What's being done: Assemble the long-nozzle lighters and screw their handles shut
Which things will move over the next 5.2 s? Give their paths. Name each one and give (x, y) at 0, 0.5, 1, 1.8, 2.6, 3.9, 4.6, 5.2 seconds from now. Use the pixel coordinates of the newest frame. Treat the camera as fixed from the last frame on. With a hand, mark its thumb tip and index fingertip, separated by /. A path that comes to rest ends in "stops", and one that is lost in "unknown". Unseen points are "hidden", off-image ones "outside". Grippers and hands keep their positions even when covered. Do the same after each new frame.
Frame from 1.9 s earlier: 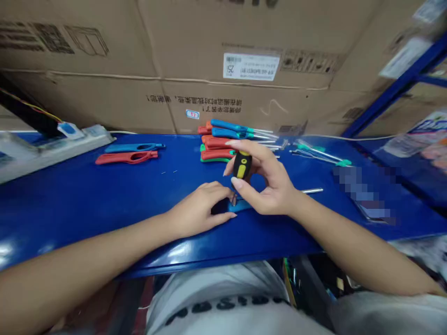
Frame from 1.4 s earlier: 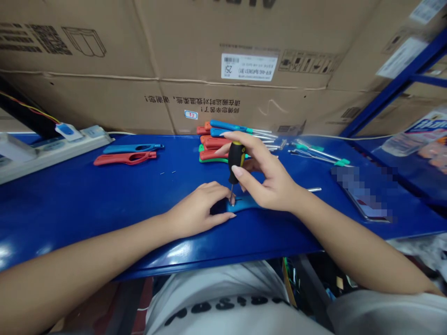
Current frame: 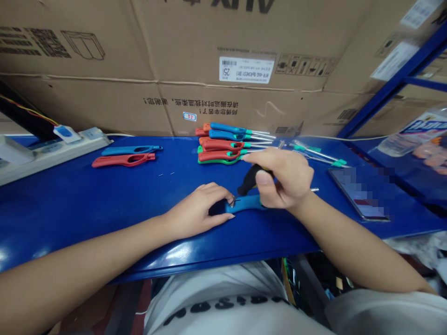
black and yellow screwdriver: (249, 180) (238, 173) (248, 175) (245, 173) (240, 170) (247, 176) (246, 174) (241, 168)
right hand: (248, 178)/(234, 162) (249, 171)/(224, 148) (234, 184)/(230, 162) (242, 173)/(227, 149) (245, 170)/(224, 146) (237, 176)/(230, 158) (237, 173)/(230, 158) (238, 164)/(228, 147)

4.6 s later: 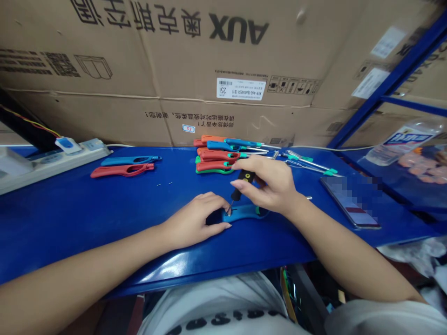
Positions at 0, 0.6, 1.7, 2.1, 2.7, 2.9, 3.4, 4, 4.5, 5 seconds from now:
black and yellow screwdriver: (241, 184) (236, 178) (235, 184) (233, 183) (235, 188) (231, 187) (233, 186) (236, 192) (240, 193) (302, 134)
left hand: (231, 226)/(230, 216) (230, 226)/(231, 216) (230, 226)/(231, 216) (230, 226)/(230, 216) (230, 226)/(231, 215) (230, 226)/(230, 216) (231, 225)/(229, 217) (232, 227)/(231, 219) (233, 227)/(233, 218) (219, 214)/(227, 207)
right hand: (232, 183)/(226, 170) (234, 175)/(224, 159) (239, 175)/(219, 166) (236, 180)/(217, 165) (238, 184)/(219, 172) (237, 183)/(217, 174) (240, 181)/(216, 171) (233, 192)/(219, 182) (220, 205)/(224, 194) (293, 130)/(293, 133)

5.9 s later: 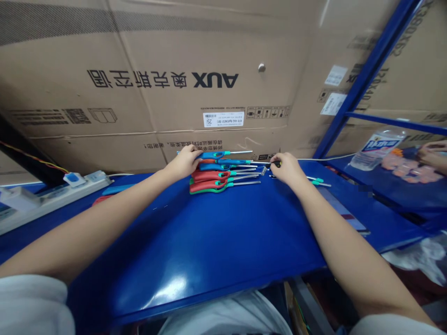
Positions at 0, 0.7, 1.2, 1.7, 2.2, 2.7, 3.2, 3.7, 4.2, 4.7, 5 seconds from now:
black and yellow screwdriver: (277, 163) (265, 176) (263, 183) stops
red handle shell half: (102, 199) (102, 199) (131, 196) (165, 205) (210, 217) (216, 207) (218, 231) (219, 224) (217, 223) (202, 225) (197, 227)
red handle shell half: (102, 201) (102, 201) (131, 198) (165, 208) (210, 221) (209, 213) (209, 212) (200, 208) stops
metal nozzle with wires and green tip: (281, 171) (281, 171) (281, 171) (281, 171) (281, 171) (281, 171) (281, 171) (281, 171) (287, 171) (252, 160) (209, 199)
left hand: (201, 158)/(205, 155) (197, 160)/(200, 158) (130, 199)/(135, 189) unknown
right hand: (273, 165)/(269, 164) (261, 183)/(259, 180) (253, 172)/(252, 174) (247, 172)/(244, 171) (228, 220)/(229, 220) (234, 198)/(236, 200) (228, 218)/(244, 214) (290, 178)/(288, 170) (300, 175)/(296, 174) (266, 163)/(266, 161) (228, 199)/(221, 195)

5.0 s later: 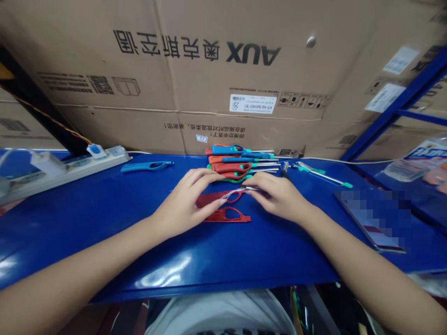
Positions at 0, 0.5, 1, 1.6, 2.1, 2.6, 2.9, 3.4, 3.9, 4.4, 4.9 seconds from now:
metal nozzle with wires and green tip: (247, 189) (235, 196) (230, 199) (228, 207) (226, 210) (228, 211) (230, 209) (244, 203) (251, 211) (250, 206) (251, 217)
left hand: (224, 201)/(226, 182) (226, 204)/(228, 204) (225, 203)/(225, 201) (226, 211)/(225, 208) (225, 214)/(226, 216) (228, 214)/(227, 216) (231, 215)/(229, 212) (220, 203)/(225, 200) (226, 211)/(221, 212) (222, 210)/(225, 203) (223, 214)/(225, 214)
right hand: (251, 191)/(243, 186) (246, 202)/(236, 194) (244, 204)/(232, 199) (244, 207)/(227, 203) (244, 212)/(224, 212) (241, 214)/(224, 213) (242, 212)/(227, 212) (246, 207)/(239, 206) (252, 215)/(245, 214) (251, 209)/(244, 208) (252, 222)/(245, 220)

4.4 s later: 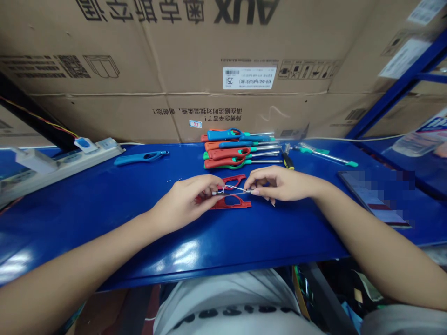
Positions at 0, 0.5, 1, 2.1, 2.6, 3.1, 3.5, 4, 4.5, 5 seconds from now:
metal nozzle with wires and green tip: (248, 192) (249, 203) (249, 204) (250, 206) (250, 202) stops
left hand: (220, 197)/(223, 190) (222, 201)/(224, 201) (220, 196)/(223, 196) (220, 200)/(224, 203) (218, 200)/(222, 201) (217, 197)/(221, 198) (216, 193)/(220, 196) (215, 188)/(220, 190) (216, 190)/(220, 193) (217, 193)/(221, 195)
right hand: (251, 195)/(244, 193) (252, 207)/(245, 206) (251, 213)/(255, 208) (256, 210)/(255, 209) (253, 206)/(256, 206) (252, 202)/(254, 204) stops

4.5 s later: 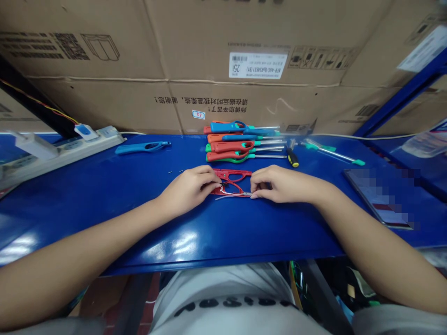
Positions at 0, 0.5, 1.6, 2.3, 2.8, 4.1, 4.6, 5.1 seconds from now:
red handle shell half: (222, 191) (223, 192) (228, 194) (229, 196) (229, 197) (231, 192) stops
metal nozzle with wires and green tip: (249, 195) (249, 195) (250, 195) (247, 197) (245, 195) (265, 189) stops
left hand: (217, 183)/(222, 186) (218, 186)/(223, 188) (226, 199)/(230, 193) (230, 200)/(231, 199) (228, 202)/(238, 195) (223, 200)/(239, 198) stops
right hand: (253, 197)/(255, 199) (254, 196)/(255, 198) (248, 191)/(248, 191) (242, 191)/(242, 191) (246, 195)/(246, 197) (279, 142)/(276, 141) (313, 152)/(315, 147) (324, 150)/(321, 145)

